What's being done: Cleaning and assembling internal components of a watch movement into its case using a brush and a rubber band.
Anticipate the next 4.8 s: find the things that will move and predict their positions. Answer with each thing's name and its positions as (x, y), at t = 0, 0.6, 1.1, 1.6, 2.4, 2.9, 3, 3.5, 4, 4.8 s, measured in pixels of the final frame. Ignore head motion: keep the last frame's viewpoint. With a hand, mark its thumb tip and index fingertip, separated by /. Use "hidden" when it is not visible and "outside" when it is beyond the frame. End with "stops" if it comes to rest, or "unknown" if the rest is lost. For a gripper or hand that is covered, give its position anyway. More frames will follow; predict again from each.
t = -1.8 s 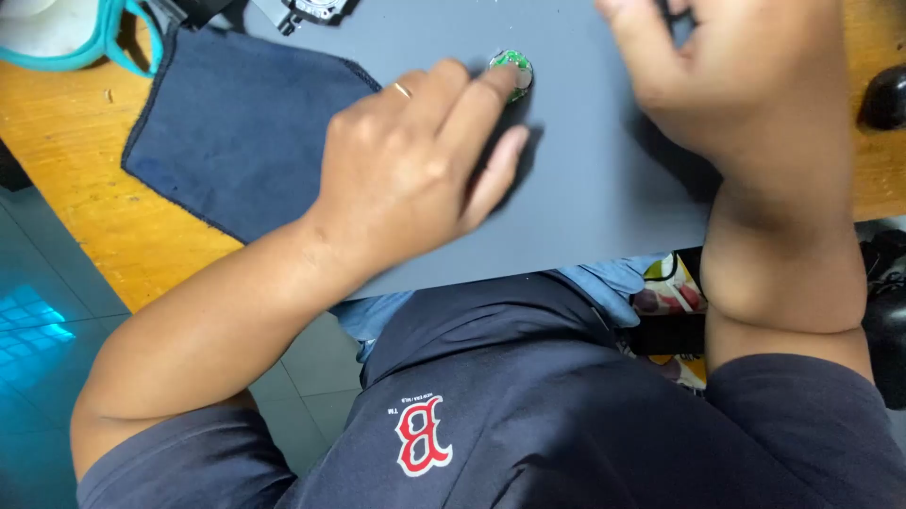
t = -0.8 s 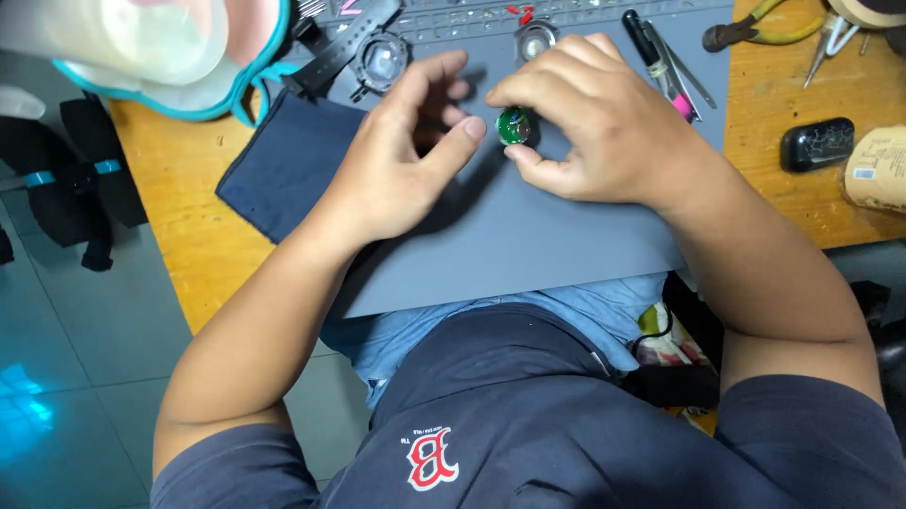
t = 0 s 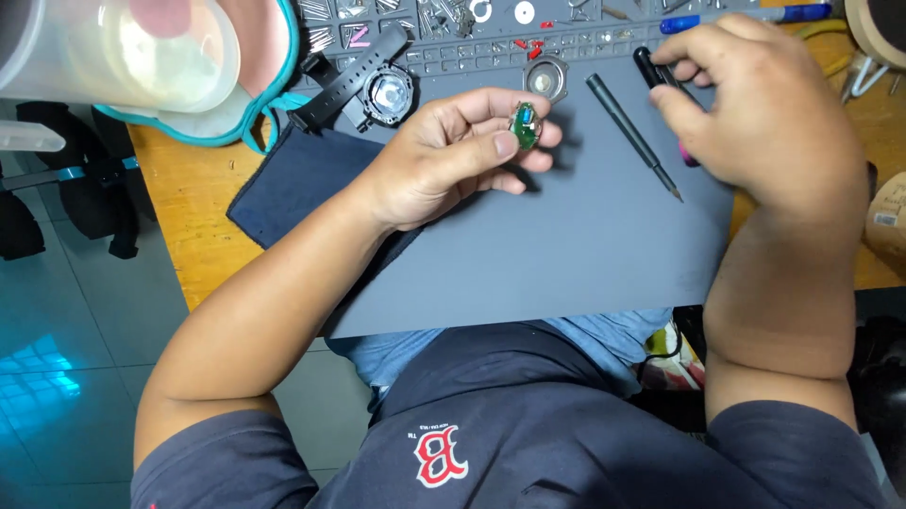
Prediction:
round watch movement with green circuit board: (525, 126) (493, 96) (491, 91) (483, 84) (486, 88) (491, 97) (487, 100) stops
pink-bristled brush with black handle: (661, 91) (720, 63) (592, 82) (601, 73) (593, 73) (607, 85) (583, 85) (615, 81) (599, 82) (593, 111)
left hand: (515, 144)/(546, 110) (471, 92)/(517, 62) (475, 94)/(490, 46) (464, 82)/(477, 63) (467, 101)/(504, 71) (477, 109)/(513, 85) (475, 111)/(513, 90) (477, 114)/(514, 90) (474, 110)/(509, 87) (471, 123)/(515, 103)
right hand: (661, 91)/(660, 61) (769, 34)/(715, 106) (609, 95)/(625, 65) (616, 84)/(643, 52) (610, 84)/(628, 59) (626, 87)/(654, 58) (597, 92)/(619, 62) (639, 82)/(674, 57) (611, 89)/(636, 62) (608, 117)/(634, 88)

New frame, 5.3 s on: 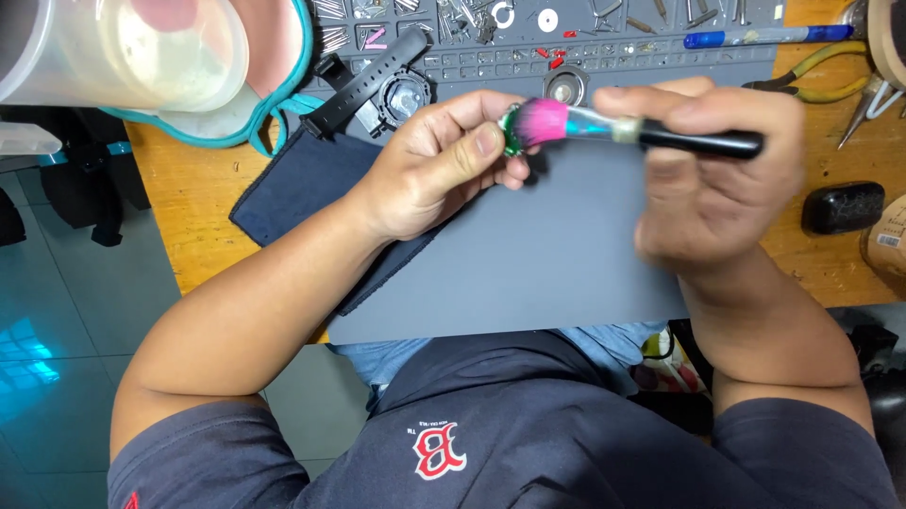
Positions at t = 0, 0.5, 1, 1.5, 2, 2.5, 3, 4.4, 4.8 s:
round watch movement with green circuit board: (511, 130) (517, 126) (519, 137) (526, 133) (530, 139) (528, 138) (524, 130) (527, 156) (522, 148)
pink-bristled brush with black handle: (637, 131) (607, 166) (644, 146) (630, 158) (663, 151) (661, 183) (607, 201) (692, 167) (617, 150)
left hand: (497, 138)/(532, 118) (496, 143)/(538, 125) (501, 149)/(544, 117) (510, 150)/(546, 115) (511, 154)/(550, 114) (512, 153)/(547, 119) (508, 150)/(542, 104) (535, 180)/(539, 126) (535, 156)/(523, 116)
right hand: (663, 137)/(685, 115) (627, 179)/(647, 164) (664, 159)/(688, 122) (642, 168)/(668, 132) (683, 177)/(719, 137) (676, 212)/(722, 171) (615, 200)/(628, 186) (708, 195)/(741, 152) (613, 173)/(634, 144)

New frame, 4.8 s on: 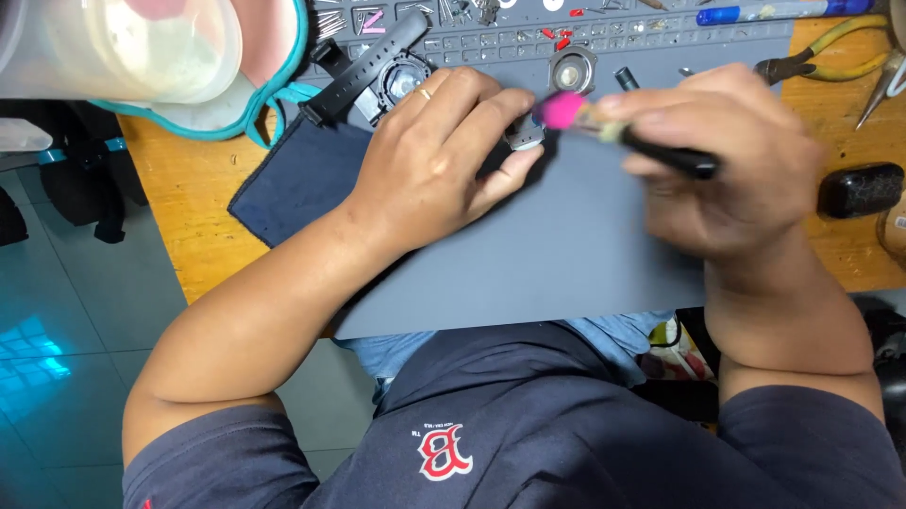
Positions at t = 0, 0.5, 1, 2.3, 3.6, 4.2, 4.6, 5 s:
round watch movement with green circuit board: (525, 133) (450, 71) (536, 249) (654, 101) (558, 163) (552, 160) stops
pink-bristled brush with black handle: (626, 134) (624, 190) (580, 194) stops
black round watch case: (401, 81) (401, 81) (401, 81) (416, 99) (542, 152) stops
left hand: (539, 142)/(526, 99) (450, 70)/(397, 74) (540, 285)/(548, 203) (394, 88)/(398, 63) (518, 176)/(525, 106) (519, 184)/(523, 116) (510, 178)/(523, 116) (508, 183)/(524, 118)
right hand: (623, 158)/(645, 127) (623, 158)/(637, 103) (599, 219)/(569, 108) (675, 106)/(698, 33) (544, 179)/(590, 141) (542, 172)/(570, 134) (539, 167)/(557, 156) (539, 178)/(561, 162)

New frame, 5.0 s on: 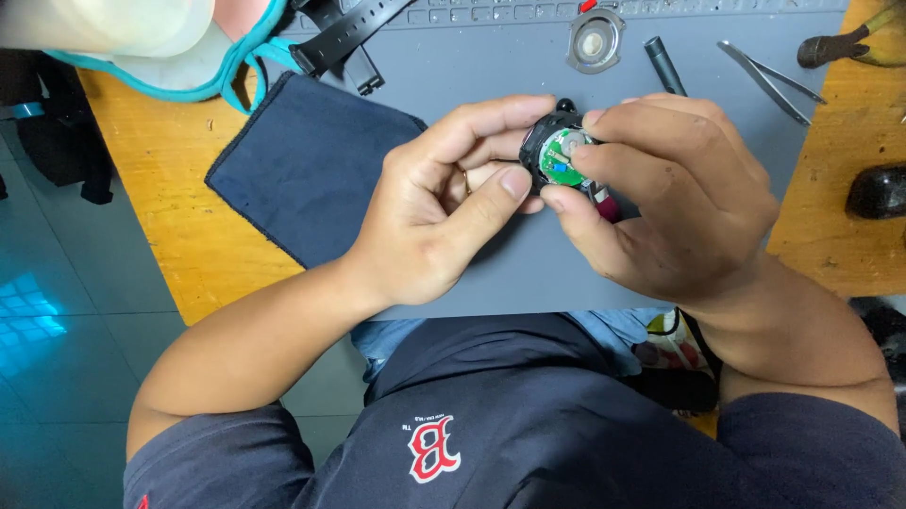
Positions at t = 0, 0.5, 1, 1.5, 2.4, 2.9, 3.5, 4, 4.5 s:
round watch movement with green circuit board: (566, 157) (564, 151) (565, 143) (560, 143) (539, 150) (536, 158) (539, 171) stops
black round watch case: (558, 150) (556, 145) (560, 144) (554, 145) (538, 152) (532, 154) (535, 167) (539, 171) (533, 165)
left hand: (522, 181)/(545, 105) (520, 178)/(538, 101) (520, 175)/(535, 101) (516, 176)/(530, 107) (533, 180)/(519, 108) (532, 187)/(521, 104) (535, 189)/(544, 131) (531, 183)/(551, 135) (532, 186)/(540, 119)
right hand: (557, 176)/(584, 159) (552, 168)/(579, 152) (550, 155)/(582, 148) (550, 155)/(577, 144) (547, 172)/(555, 157) (542, 182)/(574, 148) (561, 165)/(581, 158) (562, 168)/(572, 163) (554, 165)/(578, 156)

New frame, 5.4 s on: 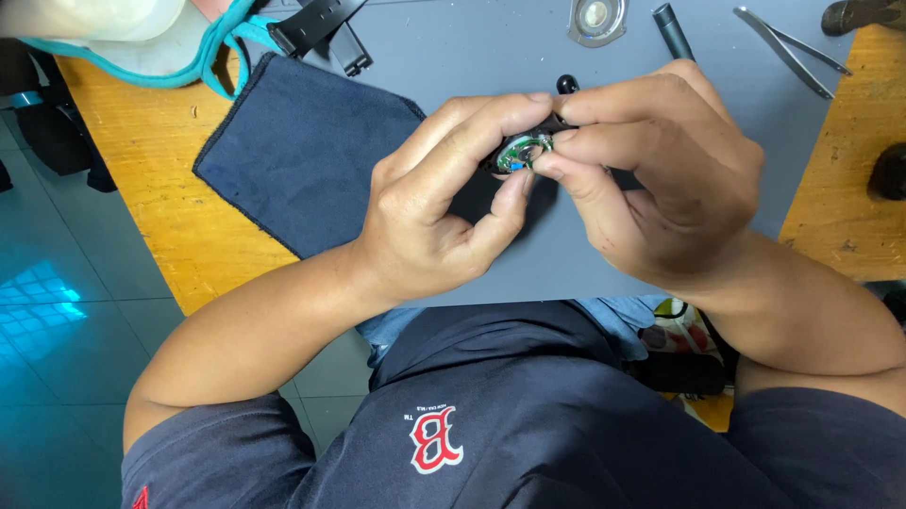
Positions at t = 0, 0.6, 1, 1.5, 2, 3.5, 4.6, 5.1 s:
round watch movement with green circuit board: (524, 153) (536, 128) (525, 127) (518, 134) (511, 130) (522, 146) stops
black round watch case: (521, 148) (530, 125) (519, 124) (514, 130) (506, 126) (517, 138) stops
left hand: (526, 168)/(533, 104) (516, 174)/(525, 57) (530, 172)/(527, 59) (516, 172)/(534, 66) (504, 168)/(526, 67) (512, 157)/(527, 75) (533, 170)/(528, 81) (530, 166)/(535, 77)
right hand: (546, 137)/(566, 148) (561, 114)/(577, 110) (545, 113)/(566, 113) (544, 125)/(565, 127) (532, 120)/(557, 125) (545, 145)/(557, 134) (545, 147)/(564, 122) (555, 137)/(560, 126)

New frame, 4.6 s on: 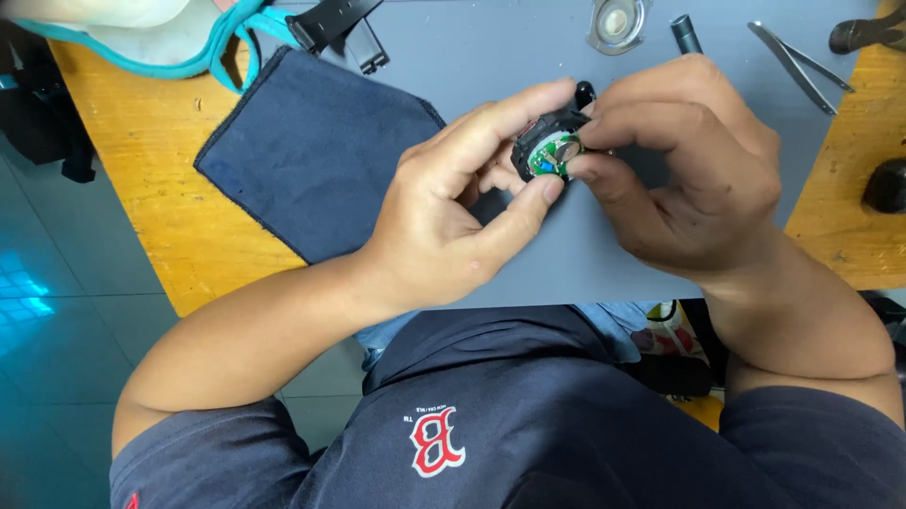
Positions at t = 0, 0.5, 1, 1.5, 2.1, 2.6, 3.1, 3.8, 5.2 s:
round watch movement with green circuit board: (555, 156) (556, 156) (550, 150) (552, 175) (561, 187) (561, 176) (546, 183) (526, 137) (557, 136)
black round watch case: (549, 147) (552, 146) (546, 144) (557, 166) (562, 180) (550, 170) (553, 178) (529, 133) (557, 127)
slim dark precision screwdriver: (687, 35) (687, 35) (687, 35) (687, 35) (687, 35) (687, 35) (687, 35) (687, 35) (784, 90)
left hand: (559, 179)/(561, 91) (557, 175)/(570, 88) (549, 175)/(563, 82) (563, 191)/(577, 126) (563, 196)/(579, 138) (556, 183)/(570, 124) (552, 184)/(563, 144) (536, 147)/(537, 92) (561, 153)/(562, 98)
right hand: (577, 158)/(595, 133) (588, 149)/(591, 138) (587, 131)/(575, 137) (600, 180)/(591, 182) (599, 203)/(604, 181) (578, 184)/(597, 172) (562, 181)/(582, 147) (653, 99)/(663, 85) (670, 70)/(681, 95)

